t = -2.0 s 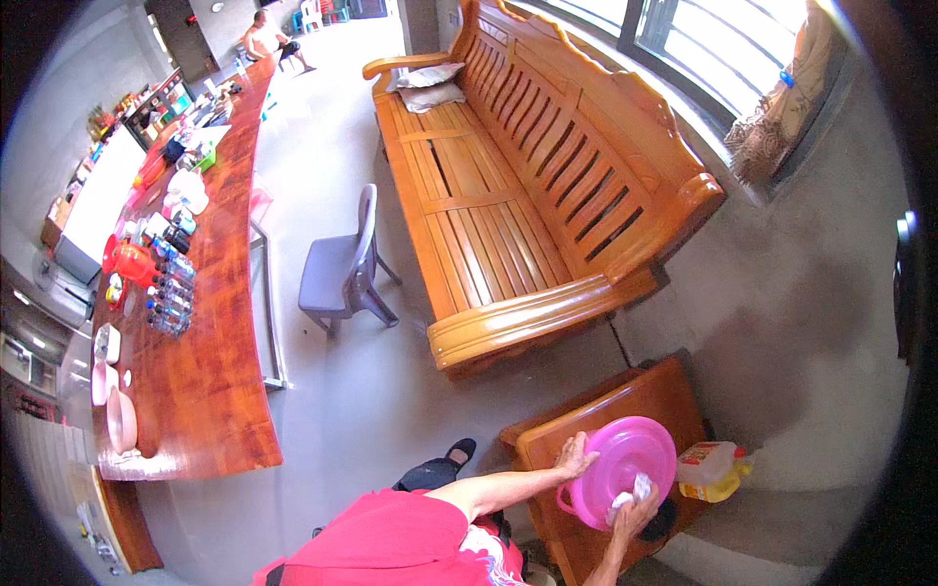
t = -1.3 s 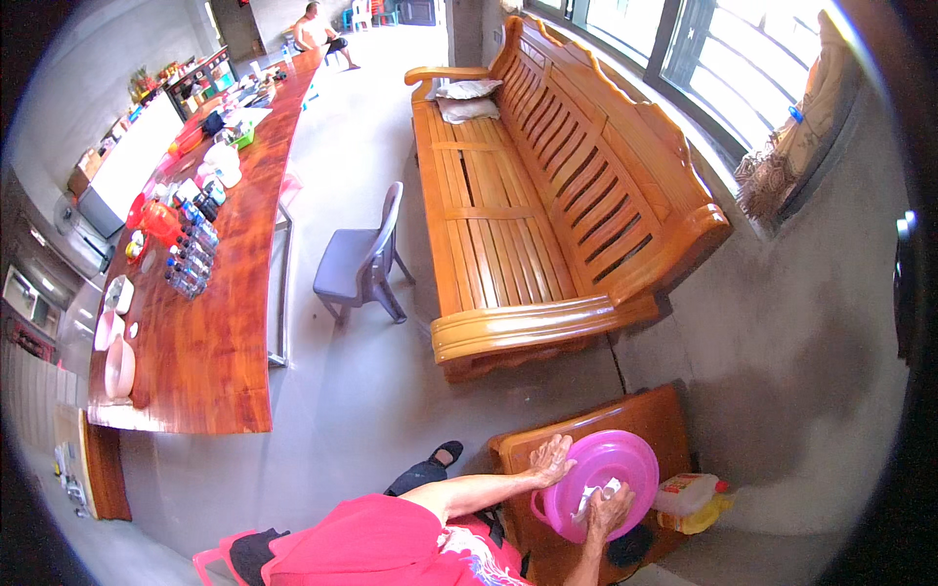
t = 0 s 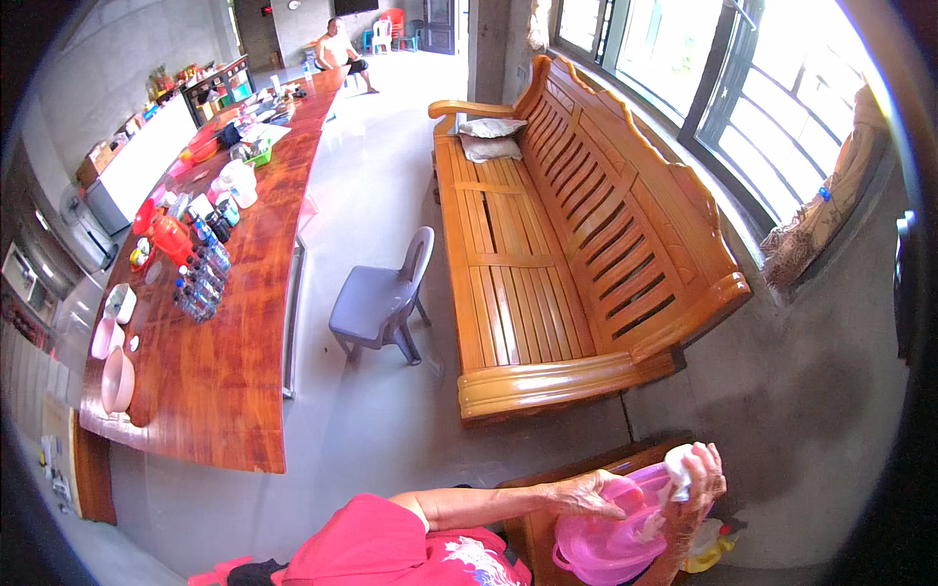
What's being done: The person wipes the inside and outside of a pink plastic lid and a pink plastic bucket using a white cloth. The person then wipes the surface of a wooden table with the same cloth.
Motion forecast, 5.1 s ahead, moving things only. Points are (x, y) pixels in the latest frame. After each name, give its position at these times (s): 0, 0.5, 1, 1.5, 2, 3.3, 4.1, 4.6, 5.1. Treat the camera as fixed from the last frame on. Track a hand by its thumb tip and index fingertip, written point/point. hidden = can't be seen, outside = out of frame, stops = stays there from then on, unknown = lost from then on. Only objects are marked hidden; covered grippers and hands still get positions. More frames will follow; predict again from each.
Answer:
pink plastic lid: (633, 513) (632, 487) (633, 472) (593, 438) (615, 456) (582, 474) (553, 422) (534, 425) (527, 413)
white cloth: (676, 473) (628, 447) (701, 486) (574, 475) (589, 454) (601, 419) (512, 376) (584, 354) (525, 362)
left hand: (623, 516)/(641, 502) (597, 488)/(610, 479) (576, 475)/(596, 404) (555, 413)/(578, 408) (556, 434)/(586, 435) (531, 456)/(547, 444) (471, 367)/(510, 368) (476, 380)/(505, 378) (478, 392)/(510, 373)
right hand: (675, 475)/(689, 458) (629, 461)/(636, 435) (693, 483)/(719, 469) (579, 482)/(587, 470) (555, 478)/(580, 445) (587, 437)/(599, 412) (487, 396)/(497, 374) (576, 365)/(584, 352) (523, 380)/(525, 360)

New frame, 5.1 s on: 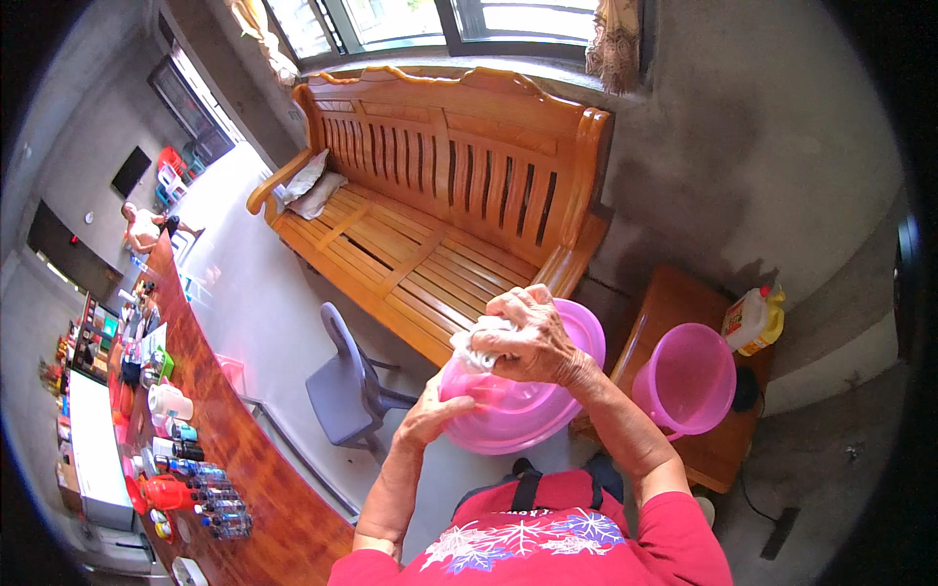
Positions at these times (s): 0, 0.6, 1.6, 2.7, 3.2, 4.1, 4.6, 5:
pink plastic lid: (520, 378) (518, 368) (508, 361) (560, 386) (548, 382) (563, 405) (559, 421) (547, 413)
white cloth: (478, 344) (541, 286) (514, 307) (519, 311) (510, 337) (543, 334) (507, 383) (495, 371)
left hand: (468, 400)/(478, 359) (478, 395)/(452, 355) (463, 392)/(459, 366) (486, 413)/(495, 383) (482, 416)/(498, 393) (492, 449)/(505, 415) (522, 433)/(510, 395) (502, 426)/(482, 391)
right hand: (491, 359)/(475, 345) (540, 297)/(545, 281) (512, 329)/(512, 305) (529, 335)/(526, 316) (520, 360)/(514, 342) (551, 353)/(545, 336) (526, 395)/(528, 381) (509, 412)/(495, 395)

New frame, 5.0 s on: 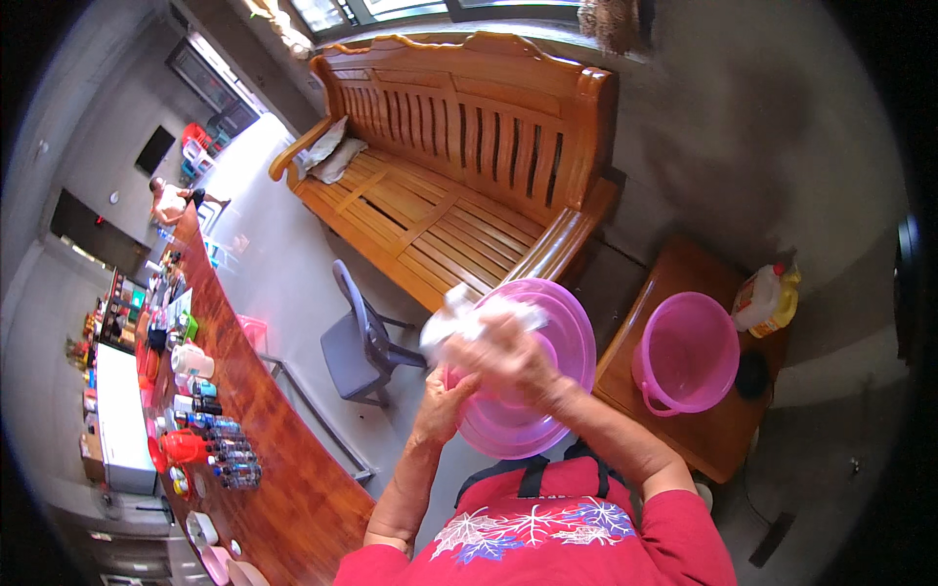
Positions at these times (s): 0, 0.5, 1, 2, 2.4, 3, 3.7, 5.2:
pink plastic lid: (520, 369) (505, 364) (495, 358) (489, 355) (476, 349) (475, 339) (474, 344) (496, 364)
white cloth: (462, 319) (541, 267) (467, 273) (527, 310) (435, 327) (490, 366) (481, 350) (414, 337)
left hand: (473, 377)/(459, 342) (469, 388)/(455, 348) (449, 391)/(431, 350) (448, 379)/(435, 347) (418, 367)/(418, 344) (422, 356)/(423, 335) (427, 362)/(426, 339) (407, 370)/(431, 350)
right hand: (475, 362)/(458, 342) (541, 291)/(553, 261) (483, 304)/(472, 273) (523, 324)/(517, 302) (442, 349)/(433, 327) (491, 398)/(490, 365) (487, 364)/(476, 347) (423, 373)/(416, 354)

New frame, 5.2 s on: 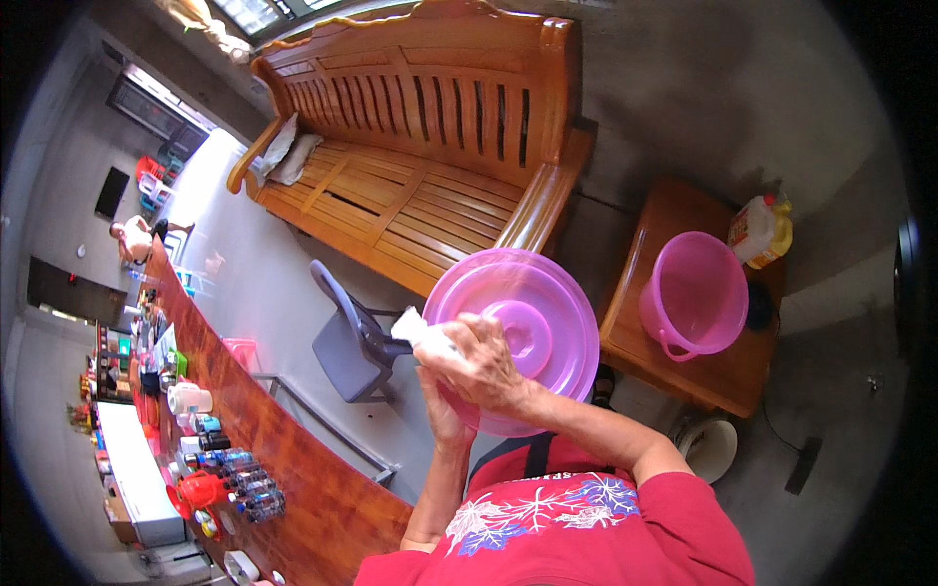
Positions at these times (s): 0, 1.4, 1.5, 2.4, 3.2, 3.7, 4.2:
pink plastic lid: (511, 341) (510, 352) (521, 349) (515, 320) (505, 330) (475, 314) (464, 315)
white cloth: (419, 331) (503, 370) (515, 367) (470, 317) (472, 248) (485, 282) (507, 282)
left hand: (417, 369)/(438, 340) (452, 354)/(450, 338) (466, 362)/(411, 340) (499, 366)/(491, 344) (486, 373)/(478, 369) (470, 361)/(462, 358) (458, 361)/(451, 357)
right hand: (438, 369)/(426, 349) (517, 402)/(503, 377) (528, 392)/(510, 373) (468, 378)/(468, 355) (475, 292)/(466, 268) (485, 304)/(484, 291) (506, 304)/(504, 293)

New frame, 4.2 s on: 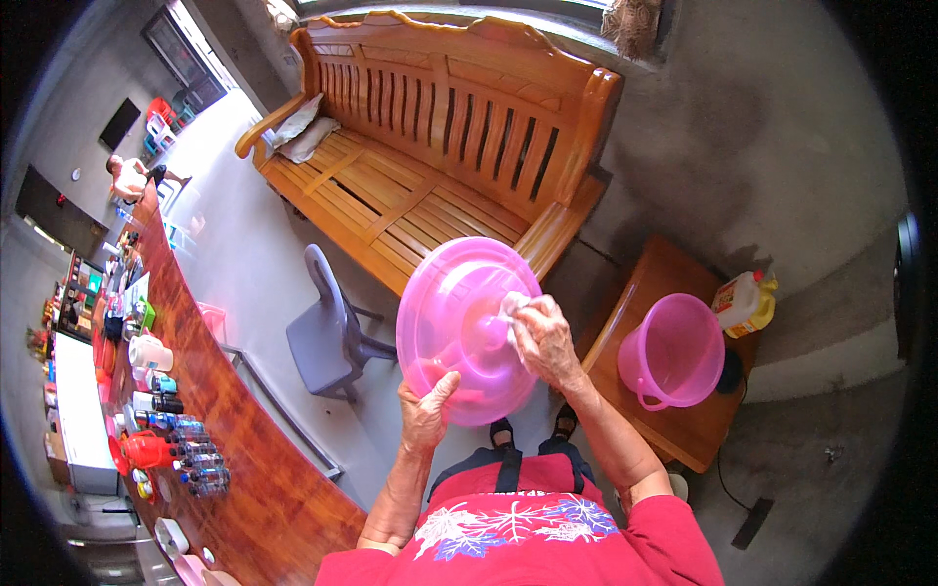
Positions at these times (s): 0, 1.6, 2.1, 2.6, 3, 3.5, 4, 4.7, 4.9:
pink plastic lid: (471, 331) (481, 341) (484, 343) (455, 324) (462, 330) (490, 359) (460, 348) (476, 361) (462, 356)
white cloth: (513, 308) (521, 336) (473, 320) (457, 380) (501, 313) (490, 335) (484, 360) (509, 299) (529, 350)
left hand: (456, 374)/(450, 369) (460, 379)/(454, 372) (416, 367)/(456, 351) (417, 358)/(422, 354) (423, 364)/(429, 358) (464, 386)/(467, 383) (438, 383)/(437, 378) (436, 397)/(436, 383) (428, 388)/(426, 373)
right hand: (508, 328)/(508, 318) (541, 341)/(534, 329) (485, 349)/(480, 327) (494, 394)/(480, 381) (524, 327)/(520, 309) (500, 350)/(498, 346) (488, 383)/(480, 370) (512, 313)/(508, 299) (526, 366)/(524, 356)

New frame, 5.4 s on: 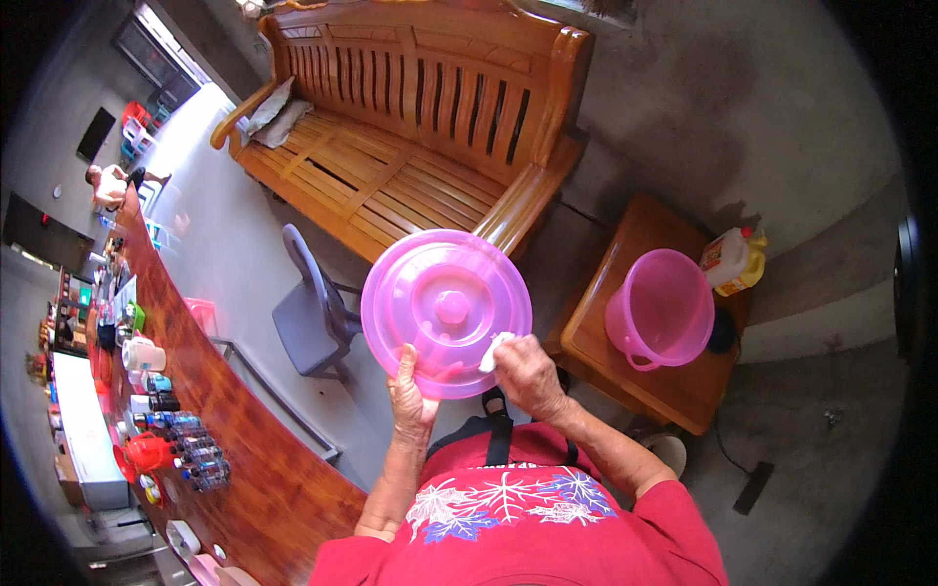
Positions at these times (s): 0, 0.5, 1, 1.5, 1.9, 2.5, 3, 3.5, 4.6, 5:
pink plastic lid: (446, 314) (490, 344) (489, 338) (534, 354) (506, 333) (489, 332) (478, 336) (467, 304) (471, 325) (450, 316)
white cloth: (495, 352) (488, 268) (536, 261) (480, 303) (479, 243) (426, 272) (521, 269) (465, 322) (463, 245) (504, 348)
left hand: (411, 348)/(413, 331) (448, 373)/(452, 368) (438, 378)/(439, 367) (431, 373)/(440, 313) (472, 357)/(470, 335) (449, 357)/(447, 339) (450, 359)/(448, 339) (430, 326)/(431, 314) (435, 348)/(435, 336) (412, 341)/(413, 332)
right hand: (502, 366)/(497, 353) (489, 292)/(485, 276) (529, 267)/(529, 259) (495, 322)/(493, 306) (489, 269)/(492, 247) (448, 309)/(441, 295) (510, 299)/(507, 281) (467, 360)/(457, 338) (466, 284)/(457, 261) (500, 356)/(504, 339)

